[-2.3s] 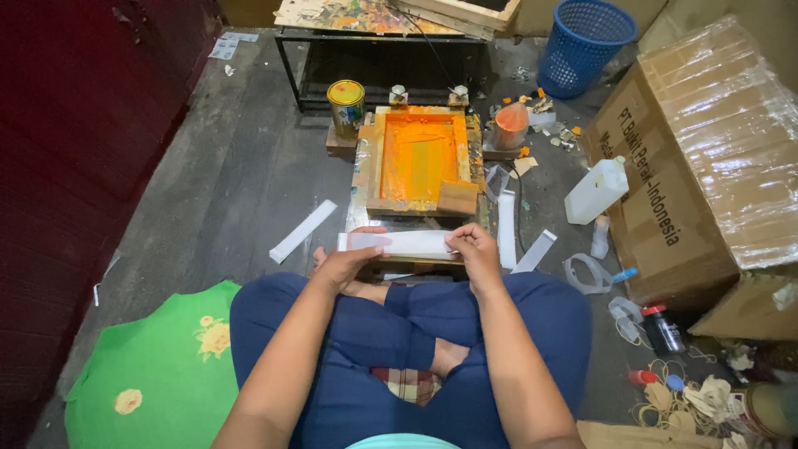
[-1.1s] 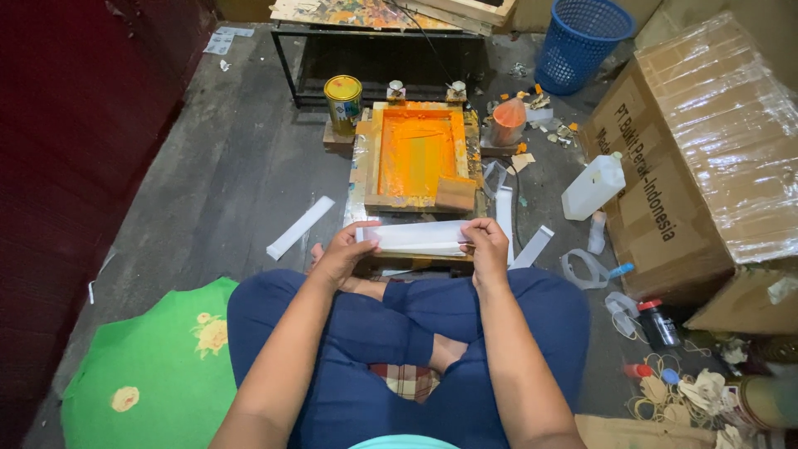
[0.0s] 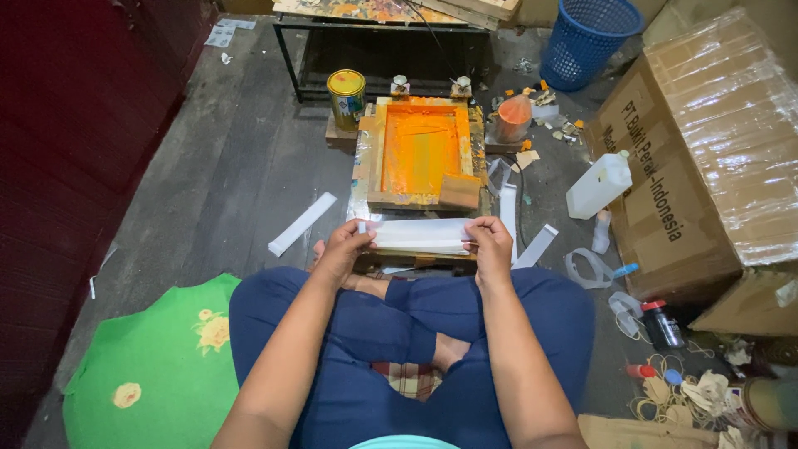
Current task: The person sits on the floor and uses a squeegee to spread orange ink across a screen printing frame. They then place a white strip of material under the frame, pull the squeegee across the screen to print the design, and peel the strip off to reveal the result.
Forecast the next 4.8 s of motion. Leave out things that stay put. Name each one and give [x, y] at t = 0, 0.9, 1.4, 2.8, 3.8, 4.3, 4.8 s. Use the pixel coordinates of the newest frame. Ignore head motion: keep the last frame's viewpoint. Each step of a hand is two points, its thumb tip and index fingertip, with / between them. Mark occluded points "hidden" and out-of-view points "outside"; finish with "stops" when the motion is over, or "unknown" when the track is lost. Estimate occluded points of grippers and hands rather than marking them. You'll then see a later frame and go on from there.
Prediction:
translucent white strip: [418, 232] [421, 220] [429, 194] [417, 222] [415, 230] [415, 231] [416, 220]
wooden screen printing frame with orange ink: [421, 152] [421, 152] [421, 152] [418, 149] [418, 148] [416, 140] [417, 128]
wooden squeegee: [460, 191] [460, 191] hidden [446, 186] [445, 184] [448, 171] [459, 145]
left hand: [376, 234]/[375, 224] [377, 220]/[375, 220] [391, 231]/[387, 223] [410, 261]/[414, 249] [410, 265]/[416, 249] [410, 265]/[416, 249] [413, 245]/[418, 229]
right hand: [468, 227]/[474, 224] [473, 216]/[480, 213] [453, 179]/[470, 155] [446, 207]/[442, 172] [445, 206]/[434, 174] [445, 195]/[438, 167] [446, 172]/[447, 151]

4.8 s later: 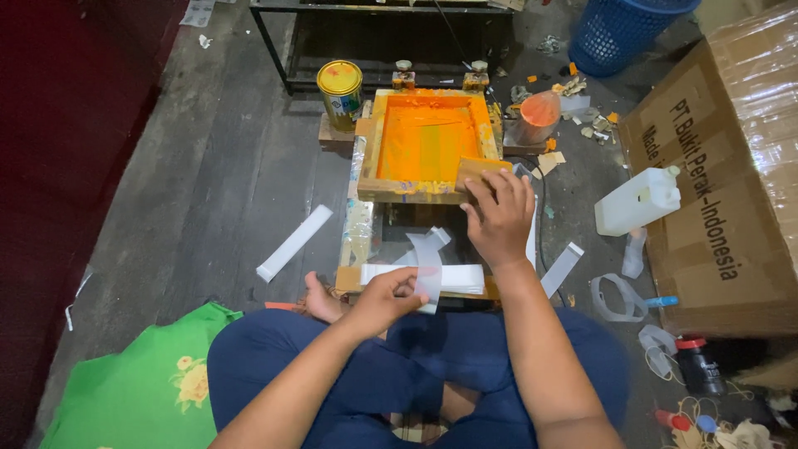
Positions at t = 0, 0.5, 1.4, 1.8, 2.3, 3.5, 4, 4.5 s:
translucent white strip: [428, 268] [429, 226] [435, 221] [424, 220] stops
left hand: [424, 300]/[430, 278] [428, 251]/[416, 226] [441, 279]/[432, 254] stops
right hand: [464, 205]/[466, 183] [468, 194]/[479, 167] stops

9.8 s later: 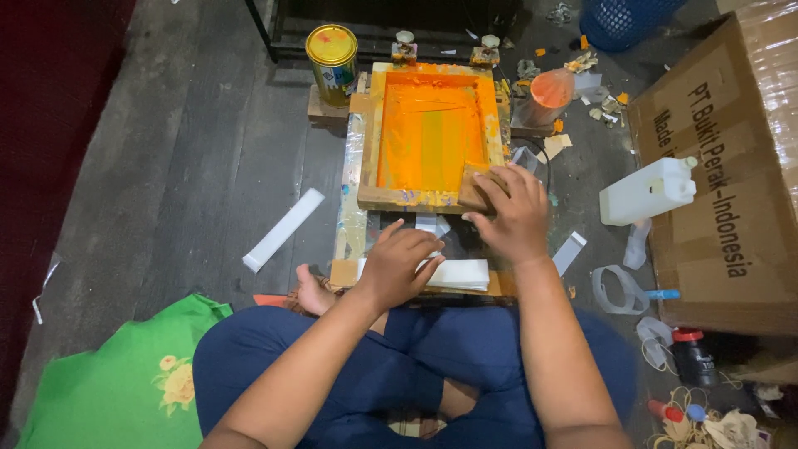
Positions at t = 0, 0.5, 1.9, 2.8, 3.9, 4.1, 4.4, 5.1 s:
wooden screen printing frame with orange ink: [431, 136] [430, 143] [435, 156] [438, 146] [431, 147] stops
wooden squeegee: [481, 186] [473, 204] [475, 214] [457, 163] [439, 195] [439, 175] [438, 164] [436, 203]
left hand: [439, 259]/[440, 246] [440, 254]/[432, 226] [424, 252]/[413, 222] [393, 216]/[377, 190] [394, 251]/[376, 213] [392, 233]/[377, 195] [392, 214]/[376, 181] [394, 245]/[378, 204]
right hand: [470, 214]/[473, 176] [469, 228]/[463, 188] [470, 236]/[464, 197] [472, 174]/[459, 169] [455, 201]/[445, 206] [454, 183]/[437, 171] [449, 178]/[436, 157] [450, 217]/[430, 199]

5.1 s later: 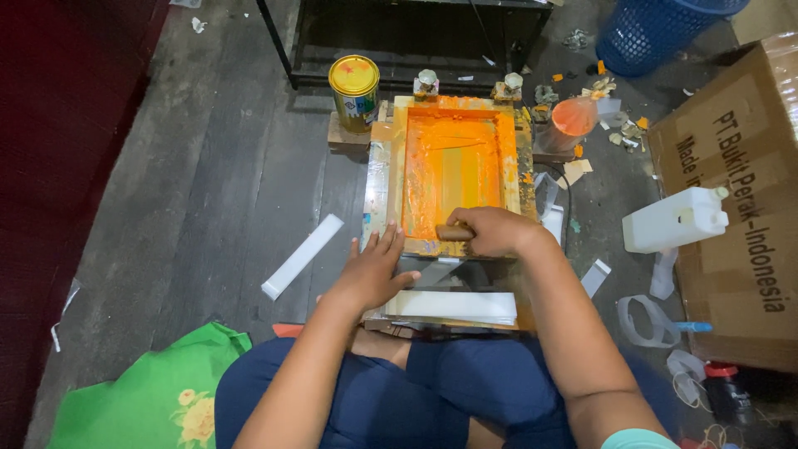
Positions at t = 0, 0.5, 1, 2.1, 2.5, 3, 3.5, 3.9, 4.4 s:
wooden squeegee: [459, 232] [459, 195] [456, 215] [454, 198] [453, 226] [458, 197] [457, 203] [456, 232] [457, 196]
left hand: [417, 274]/[400, 232] [419, 251]/[400, 214] [418, 262]/[400, 222] [419, 252]/[400, 215] [416, 274]/[400, 232] [419, 258]/[400, 219] [419, 260]/[400, 220] [417, 278]/[401, 235] [418, 255]/[400, 216]
right hand: [474, 246]/[452, 227] [475, 205]/[458, 187] [465, 228]/[451, 204] [463, 213]/[452, 184] [465, 243]/[451, 214] [476, 210]/[461, 194] [470, 219]/[457, 189] [474, 245]/[452, 223] [474, 207]/[460, 191]

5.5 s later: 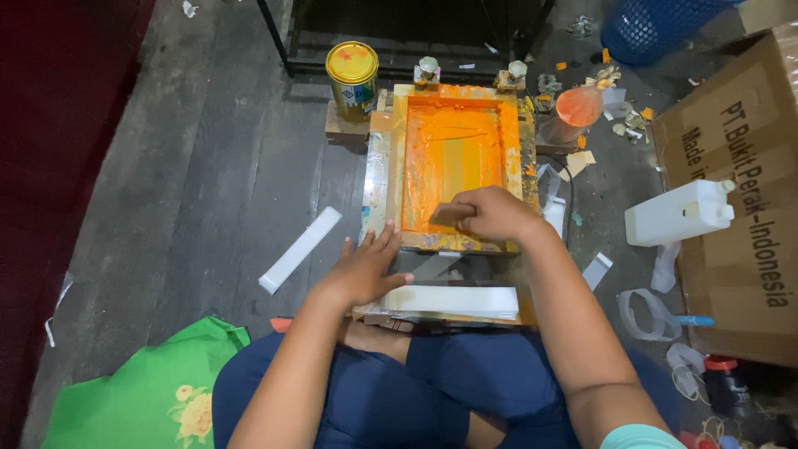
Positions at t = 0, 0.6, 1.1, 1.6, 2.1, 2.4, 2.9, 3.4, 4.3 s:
wooden squeegee: [454, 215] [455, 192] [453, 216] [456, 181] [455, 224] [456, 190] [455, 201] [452, 222] [454, 228]
left hand: [411, 277]/[397, 233] [418, 248]/[402, 205] [415, 282]/[400, 237] [420, 240]/[401, 199] [416, 282]/[398, 236] [418, 254]/[399, 213] [419, 255]/[399, 214] [418, 271]/[398, 229] [419, 275]/[400, 233]
right hand: [470, 223]/[451, 212] [463, 207]/[450, 180] [468, 224]/[458, 223] [468, 193]/[452, 173] [471, 232]/[458, 227] [471, 199]/[461, 193] [466, 214]/[452, 191] [469, 232]/[450, 220] [466, 236]/[449, 223]

